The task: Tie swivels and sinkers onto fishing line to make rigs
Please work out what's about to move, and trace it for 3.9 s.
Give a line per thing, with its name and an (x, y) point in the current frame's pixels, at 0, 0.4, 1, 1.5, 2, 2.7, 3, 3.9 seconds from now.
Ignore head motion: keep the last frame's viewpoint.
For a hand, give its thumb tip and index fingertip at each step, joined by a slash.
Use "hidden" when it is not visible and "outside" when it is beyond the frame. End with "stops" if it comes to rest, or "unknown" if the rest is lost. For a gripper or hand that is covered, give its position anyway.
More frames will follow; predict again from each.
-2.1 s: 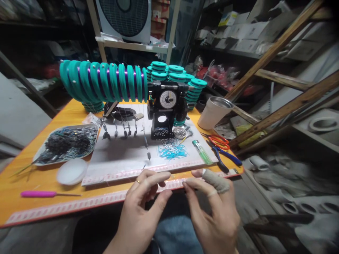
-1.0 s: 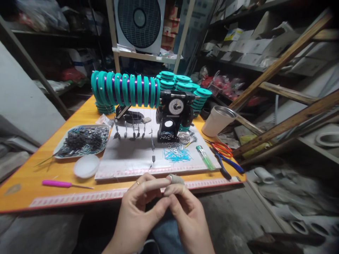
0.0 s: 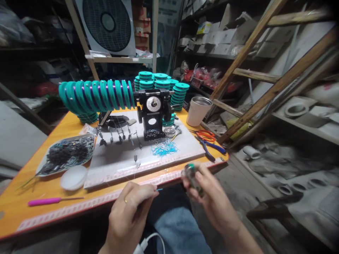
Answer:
green lighter: (194, 181) (178, 205) (171, 206) (194, 156) (190, 145) stops
fishing line rig with blue sleeve: (159, 189) (165, 194) (165, 194) (157, 193) (144, 191) (136, 185) (138, 187) (137, 190)
left hand: (150, 195)/(156, 194) (153, 200)/(165, 196) (155, 198)/(165, 196) (150, 196)/(148, 195) (137, 192)/(130, 193) (135, 192)/(129, 184) (137, 191)/(131, 183) (133, 187)/(121, 182)
right hand: (193, 167)/(184, 171) (176, 181)/(175, 212) (170, 186)/(170, 215) (194, 159)/(184, 154) (161, 174)/(156, 165) (144, 185)/(138, 182) (145, 186)/(137, 180) (136, 193)/(134, 179)

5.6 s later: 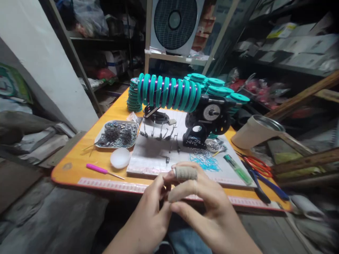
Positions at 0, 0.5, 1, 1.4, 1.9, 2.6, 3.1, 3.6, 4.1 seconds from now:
fishing line rig with blue sleeve: (171, 198) (183, 191) (192, 195) (190, 197) (187, 197) (186, 197) stops
left hand: (177, 194)/(181, 180) (178, 194)/(181, 195) (184, 200)/(191, 198) (181, 197)/(187, 199) (180, 198)/(186, 200) (179, 198)/(186, 202) (179, 198)/(185, 203) stops
right hand: (172, 200)/(169, 207) (186, 191)/(186, 193) (197, 188)/(189, 189) (195, 187)/(186, 189) (191, 187)/(184, 190) (191, 189)/(183, 192) (189, 190)/(182, 191) (188, 192)/(182, 191) (187, 194)/(182, 194)

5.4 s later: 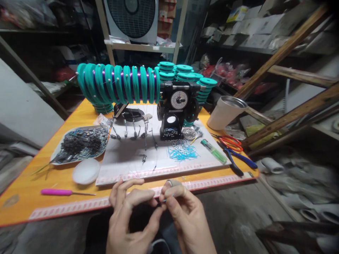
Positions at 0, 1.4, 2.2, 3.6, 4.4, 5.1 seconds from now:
fishing line rig with blue sleeve: (163, 202) (153, 190) (151, 189) (154, 192) (160, 198) (159, 175)
small metal swivel: hidden hidden hidden (166, 186) (163, 198) hidden
left hand: (152, 202)/(155, 198) (147, 191)/(152, 194) (144, 191)/(150, 194) (147, 194)/(152, 195) (152, 201)/(159, 200) (141, 178)/(145, 178)
right hand: (166, 197)/(165, 200) (192, 131)/(189, 132) (195, 130)/(188, 129) (171, 190)/(173, 178) (167, 196)/(165, 200) (180, 173)/(177, 172)

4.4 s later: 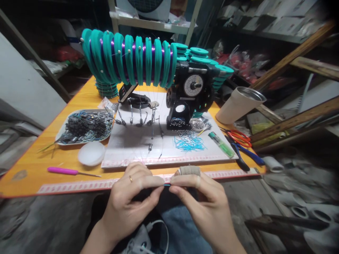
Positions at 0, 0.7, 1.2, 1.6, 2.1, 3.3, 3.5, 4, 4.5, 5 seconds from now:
fishing line rig with blue sleeve: (166, 185) (165, 163) (151, 161) (147, 160) (156, 160) stops
left hand: (158, 186)/(166, 186) (147, 164)/(151, 164) (142, 161)/(144, 163) (138, 162)/(142, 162) (141, 161)/(146, 162) (139, 159)/(142, 159) (139, 158)/(142, 159) (138, 159)/(141, 161) (138, 159)/(141, 160) (138, 156)/(142, 160)
right hand: (173, 183)/(172, 187) (187, 163)/(183, 162) (163, 176)/(158, 160) (153, 177)/(153, 159) (171, 178)/(170, 160) (181, 177)/(176, 159) stops

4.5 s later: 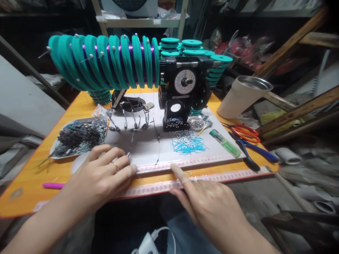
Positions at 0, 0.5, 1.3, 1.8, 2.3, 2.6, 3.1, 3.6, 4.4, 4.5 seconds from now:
fishing line rig with blue sleeve: (154, 167) (154, 166) (144, 195) (147, 197) (144, 196) (138, 200) (123, 206) (116, 205) (125, 202) (129, 200)
left hand: (131, 169)/(135, 170) (131, 166)/(136, 169) (139, 189)/(144, 194) (145, 198)/(144, 197) (139, 198)/(131, 188) (136, 207)/(134, 210) (123, 203)/(115, 211) (114, 204)/(106, 212) (119, 207)/(134, 191) (128, 205)/(139, 194)
right hand: (177, 185)/(176, 164) (177, 186)/(175, 164) (154, 197)/(148, 196) (155, 200)/(149, 199) (149, 201)/(146, 199) (144, 200)/(142, 197) (135, 204)/(118, 198) (129, 206)/(107, 200) (144, 202)/(128, 211) (147, 202)/(130, 204)

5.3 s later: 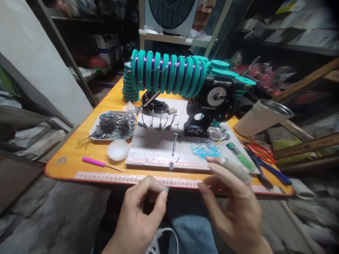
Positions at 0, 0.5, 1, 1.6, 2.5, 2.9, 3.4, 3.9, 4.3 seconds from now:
fishing line rig with blue sleeve: (167, 189) (167, 189) (163, 192) (181, 190) (168, 182) (173, 180) (171, 185) (176, 192) (178, 190)
left hand: (164, 191)/(164, 204) (166, 192)/(167, 202) (169, 194)/(166, 195) (183, 194)/(184, 202) (160, 186)/(168, 183) (166, 188)/(177, 194) (170, 186)/(169, 194) (170, 192)/(173, 197) (169, 192)/(179, 190)
right hand: (196, 185)/(196, 167) (230, 199)/(222, 192) (199, 225)/(198, 204) (206, 215)/(204, 203) (178, 174)/(167, 177) (176, 163)/(170, 168) (168, 196)/(169, 191) (194, 203)/(182, 208) (184, 177)/(167, 181)

